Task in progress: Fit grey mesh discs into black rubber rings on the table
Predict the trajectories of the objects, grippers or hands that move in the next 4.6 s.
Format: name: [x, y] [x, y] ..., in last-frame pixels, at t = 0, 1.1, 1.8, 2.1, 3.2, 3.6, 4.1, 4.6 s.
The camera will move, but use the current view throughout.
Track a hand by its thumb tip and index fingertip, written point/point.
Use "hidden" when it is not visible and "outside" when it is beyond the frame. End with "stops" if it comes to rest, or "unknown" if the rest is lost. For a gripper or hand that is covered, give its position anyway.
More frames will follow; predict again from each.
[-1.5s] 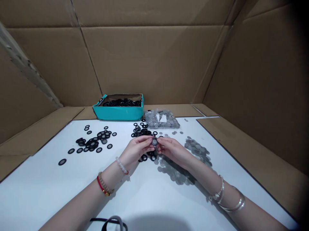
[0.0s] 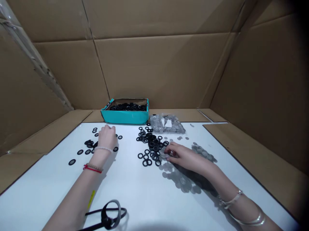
black rubber ring: [141, 155] [160, 146] [160, 146] [160, 146] [160, 146] [161, 148] [161, 145] [161, 145]
grey mesh disc: [165, 154] [161, 148] [161, 147] [160, 147] [160, 147] [161, 149] [161, 146] [161, 146]
left hand: [118, 134]/[118, 134] [161, 147]/[162, 148] [162, 150]/[160, 150] [161, 147]/[159, 146] [160, 145]/[159, 146] [162, 150]/[163, 147] [160, 147]/[159, 149] [161, 145]/[158, 143]
right hand: [168, 158]/[166, 155] [162, 149]/[160, 145] [163, 147]/[164, 150] [164, 145]/[165, 151] [162, 147]/[164, 152] [162, 150]/[163, 154] [162, 148]/[162, 151] [161, 147]/[161, 149]

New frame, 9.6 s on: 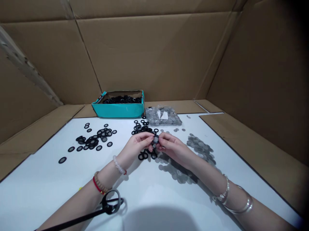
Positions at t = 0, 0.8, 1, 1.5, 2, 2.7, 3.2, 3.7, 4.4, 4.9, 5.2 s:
black rubber ring: [156, 139] [136, 130] hidden hidden hidden hidden hidden hidden hidden hidden hidden
grey mesh disc: [156, 139] [136, 130] hidden hidden hidden hidden hidden hidden hidden hidden hidden
black rubber ring: [141, 157] [141, 157] [141, 157] [140, 157] [151, 138] [153, 143] [156, 139] [155, 140] [156, 138] stops
grey mesh disc: hidden hidden [158, 148] [161, 148] [155, 141] [154, 144] [156, 141] [155, 141] [156, 139] stops
left hand: [155, 138]/[157, 138] [135, 130]/[135, 131] [107, 129]/[109, 131] [144, 165]/[143, 156] [151, 138]/[152, 137] [155, 145]/[152, 133] [157, 141]/[152, 134] [157, 139]/[152, 135] [157, 140]/[155, 136] [155, 138]/[152, 134] [154, 138]/[150, 136]
right hand: [160, 140]/[161, 144] [158, 141]/[155, 141] [161, 148]/[160, 145] [162, 149]/[162, 148] [157, 141]/[152, 136] [155, 142]/[154, 143] [158, 138]/[159, 143] [159, 138]/[160, 142] [158, 139]/[159, 143] [156, 141]/[159, 146] [156, 141]/[157, 143]

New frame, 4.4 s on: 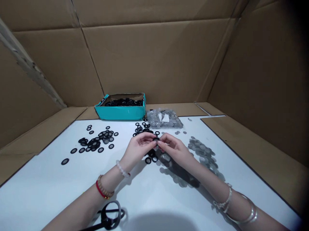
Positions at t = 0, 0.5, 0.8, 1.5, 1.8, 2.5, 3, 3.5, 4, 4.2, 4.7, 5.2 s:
left hand: [158, 142]/[156, 139] [156, 140]/[153, 136] [155, 140]/[152, 138] [154, 146]/[155, 143] [157, 146]/[157, 144] [157, 146]/[157, 143] [158, 147]/[155, 147] [156, 143]/[156, 143] [157, 141]/[155, 140] [157, 143]/[156, 142] [157, 140]/[154, 142] [155, 143]/[156, 145]
right hand: [159, 142]/[160, 146] [157, 144]/[161, 149] [157, 143]/[159, 145] [157, 148]/[159, 149] [160, 146]/[159, 146] [160, 144]/[158, 144] [159, 145]/[163, 147] [161, 143]/[165, 148] [159, 141]/[158, 142] [159, 144]/[162, 147] [159, 143]/[158, 145] [160, 145]/[167, 151]

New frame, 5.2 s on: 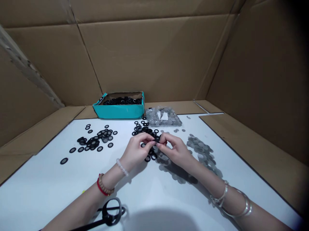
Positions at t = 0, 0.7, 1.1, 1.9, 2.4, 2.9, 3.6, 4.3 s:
black rubber ring: hidden hidden hidden hidden hidden hidden [142, 152] [153, 142]
left hand: [154, 142]/[155, 143] [155, 139]/[154, 141] [154, 140]/[155, 142] [155, 139]/[157, 141] [155, 139]/[154, 140] [157, 140]/[156, 141] [139, 144]/[140, 143] [154, 144]/[156, 146]
right hand: [159, 144]/[165, 149] [156, 142]/[156, 145] [159, 143]/[162, 149] [160, 137]/[159, 142] [157, 141]/[157, 138] [156, 141]/[158, 143] [159, 149]/[157, 146] [156, 144]/[154, 138]

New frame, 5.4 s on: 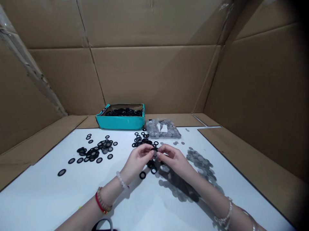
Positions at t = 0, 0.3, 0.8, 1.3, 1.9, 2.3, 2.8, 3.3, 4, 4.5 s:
left hand: [157, 151]/[155, 149] [158, 153]/[155, 150] [158, 154]/[157, 156] [157, 151]/[156, 152] [156, 152]/[156, 153] [156, 153]/[154, 151] [156, 153]/[154, 153] [159, 155]/[155, 156] [155, 154]/[153, 155] [158, 157]/[158, 155]
right hand: [156, 153]/[159, 156] [157, 153]/[159, 154] [157, 152]/[157, 155] [156, 154]/[156, 156] [158, 152]/[160, 158] [157, 155]/[160, 159] [158, 156]/[162, 161] [159, 155]/[162, 159] [156, 157]/[160, 162] [158, 156]/[160, 162]

